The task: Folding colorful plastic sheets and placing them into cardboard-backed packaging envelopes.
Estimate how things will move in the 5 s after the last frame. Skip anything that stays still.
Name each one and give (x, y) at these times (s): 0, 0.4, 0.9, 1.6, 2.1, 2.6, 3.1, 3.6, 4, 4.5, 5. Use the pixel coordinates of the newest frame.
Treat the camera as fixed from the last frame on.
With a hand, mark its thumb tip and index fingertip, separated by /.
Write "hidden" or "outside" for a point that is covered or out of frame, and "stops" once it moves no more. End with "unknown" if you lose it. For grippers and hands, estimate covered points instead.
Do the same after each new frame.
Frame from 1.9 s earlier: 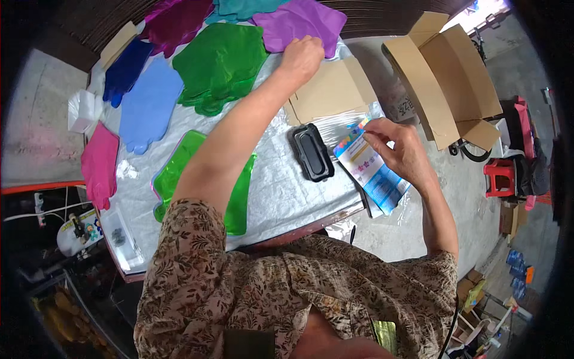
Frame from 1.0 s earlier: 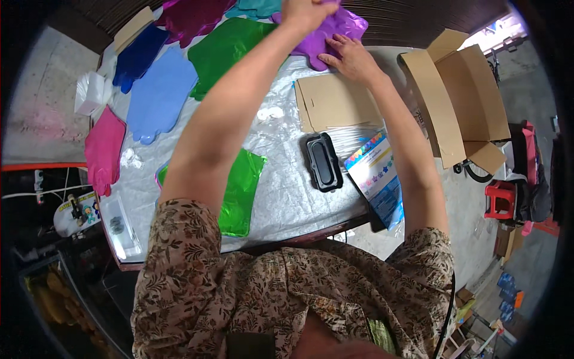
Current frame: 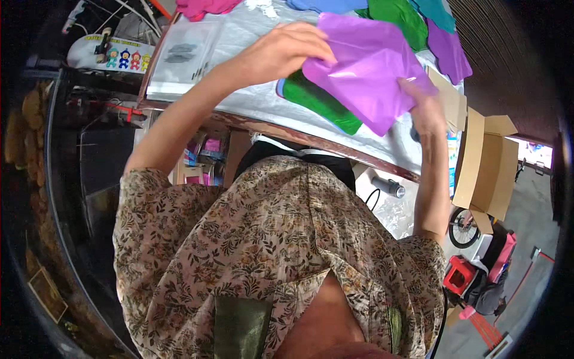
stack of colorful foil sheets: (318, 99) (318, 99) (302, 70) (316, 40) (317, 40) (305, 55) stops
light purple foil sheet: (370, 70) (364, 70) (363, 74) (364, 79) (357, 80) (342, 93) (352, 105) stops
dark blue foil sheet: outside outside outside outside outside outside outside outside outside (393, 7) (370, 75)
left hand: (315, 66)/(324, 59) (287, 47)/(281, 41) (287, 49)/(281, 46) (308, 80)/(309, 71) (310, 82)/(311, 71) outside outside outside unknown
right hand: (403, 77)/(400, 70) (396, 84)/(396, 77) (394, 85)/(394, 81) (398, 90)/(398, 90) (372, 118)/(380, 86) (376, 92)/(374, 64) (369, 7)/outside outside outside (459, 23)/(414, 19) (402, 97)/(404, 104)

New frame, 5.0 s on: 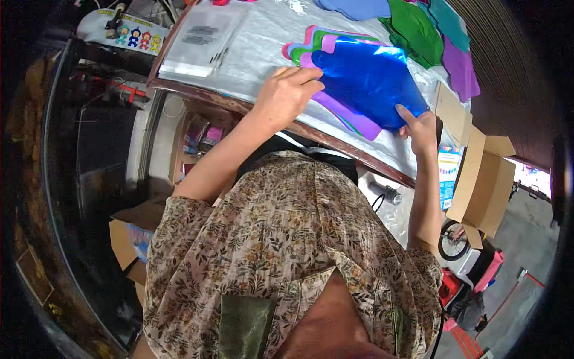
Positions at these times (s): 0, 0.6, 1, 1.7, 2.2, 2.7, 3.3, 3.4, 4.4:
stack of colorful foil sheets: (302, 54) (300, 58) (298, 61) (320, 47) stops
dark blue foil sheet: (370, 81) (366, 87) (362, 95) (354, 108) stops
magenta foil sheet: outside outside outside outside outside outside outside outside (401, 87)
left hand: (316, 93)/(319, 87) (315, 104)/(320, 98) (313, 113)/(316, 107) outside outside outside unknown
right hand: (398, 108)/(400, 115) (411, 120)/(425, 121) (369, 150)/(374, 108) (421, 109)/(421, 79) (430, 81)/(427, 65) (408, 2)/outside outside outside (445, 89)/(419, 93)

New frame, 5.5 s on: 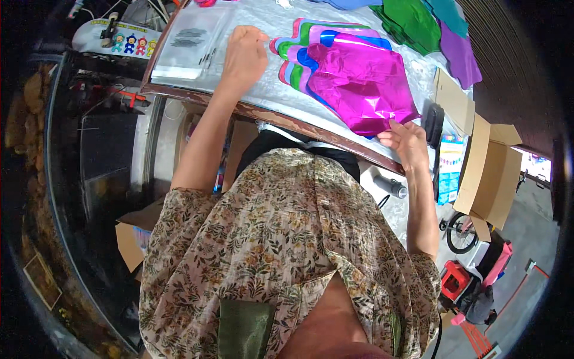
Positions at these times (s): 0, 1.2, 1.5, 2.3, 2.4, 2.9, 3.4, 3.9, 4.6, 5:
stack of colorful foil sheets: (294, 56) (299, 52) (271, 47) (371, 77) stops
magenta foil sheet: (363, 85) (357, 84) (344, 80) (343, 70) stops
teal foil sheet: (450, 19) (450, 19) (450, 19) outside outside (441, 12) (458, 5) (435, 24) (381, 71) (378, 63)
left hand: (261, 41)/(264, 37) (304, 55)/(280, 33) (275, 54)/(257, 31) (442, 22)/(441, 19) (443, 22)/(444, 20) (439, 11)/(435, 9) unknown
right hand: (393, 119)/(393, 124) (390, 117)/(386, 119) (391, 140)/(390, 143) (467, 86)/(465, 87) (468, 84)/(466, 84) (450, 20)/(453, 21) (432, 11)/(442, 20) (476, 30)/(461, 22) (407, 82)/(405, 76) (410, 86)/(410, 84)

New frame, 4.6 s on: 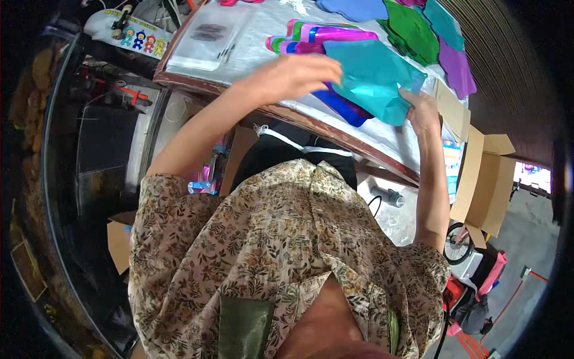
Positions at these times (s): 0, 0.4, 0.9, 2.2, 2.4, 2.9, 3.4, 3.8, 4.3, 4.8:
stack of colorful foil sheets: (291, 43) (291, 43) (316, 42) (304, 47) (303, 45) (308, 44) (306, 41) (305, 46) (309, 46) (321, 53)
dark blue foil sheet: (345, 108) (345, 108) (345, 108) (345, 108) (345, 108) (345, 108) (345, 108) (345, 108) (345, 108) (320, 52)
magenta foil sheet: (339, 36) (339, 36) (339, 36) (339, 36) (339, 36) (339, 36) (339, 36) (339, 36) (339, 36) (327, 56)
teal foil sheet: (375, 76) (373, 73) (388, 93) (392, 86) (389, 85) (385, 83) (382, 84) (381, 83) (380, 83) (368, 74)
left hand: (325, 90)/(335, 87) (279, 48)/(281, 30) (289, 49)/(289, 37) (295, 38)/(286, 27) (295, 38)/(287, 26) (300, 49)/(294, 38) (316, 81)/(312, 66) (282, 45)/(281, 31) (293, 38)/(286, 22) (275, 43)/(293, 15)
right hand: (400, 90)/(399, 85) (403, 94)/(404, 93) (416, 115)/(418, 112) (420, 104)/(420, 103) (417, 102)/(419, 101) (414, 103)/(414, 101) (414, 104)/(415, 104) (414, 102)/(416, 102) (417, 102)/(415, 100) (390, 100)/(417, 82)

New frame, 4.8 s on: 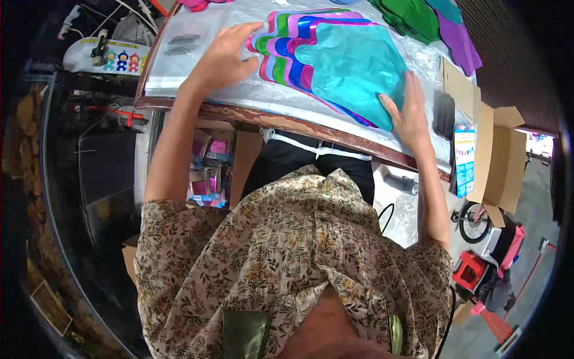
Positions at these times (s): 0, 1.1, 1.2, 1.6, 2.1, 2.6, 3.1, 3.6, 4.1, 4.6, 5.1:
stack of colorful foil sheets: (300, 58) (335, 65) (333, 61) (336, 64) stops
teal foil sheet: (354, 72) (337, 66) (333, 61) (337, 65) (343, 65) (335, 63) stops
left hand: (250, 57)/(263, 24) (272, 57)/(294, 25) (271, 58)/(291, 24) (269, 57)/(292, 24) (302, 87)/(308, 68) (279, 64)/(283, 47) (276, 48)/(288, 28) (279, 56)/(288, 25) (274, 51)/(290, 27) (275, 54)/(288, 26) (276, 81)/(280, 56)
right hand: (382, 97)/(409, 73) (389, 100)/(400, 62) (385, 93)/(395, 54) (392, 84)/(396, 50) (394, 55)/(397, 57) (406, 80)/(401, 59) (403, 87)/(401, 66) stops

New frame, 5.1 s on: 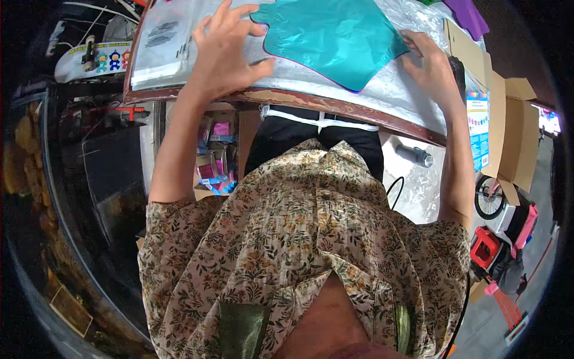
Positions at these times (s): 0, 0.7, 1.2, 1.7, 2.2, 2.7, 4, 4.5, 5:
stack of colorful foil sheets: (330, 36) (329, 33) (330, 33) (329, 34) (332, 38) (331, 32) (331, 21) (322, 23) (324, 24)
teal foil sheet: (330, 36) (329, 33) (330, 33) (329, 34) (336, 39) (330, 13) outside outside (325, 1)
left hand: (266, 58)/(266, 32) (267, 57)/(262, 37) (260, 27)/(270, 10) (259, 28)/(270, 13) (284, 48)/(302, 30) (305, 51)/(306, 41) (286, 29)/(271, 27) (277, 27)/(260, 30) (275, 31)/(260, 33)
right hand: (407, 57)/(405, 33) (406, 56)/(405, 33) (409, 57)/(405, 35) (406, 53)/(396, 34) (390, 62)/(367, 45) (388, 63)/(371, 40) (385, 53)/(388, 52) (381, 54)/(387, 57) (377, 57)/(384, 55)

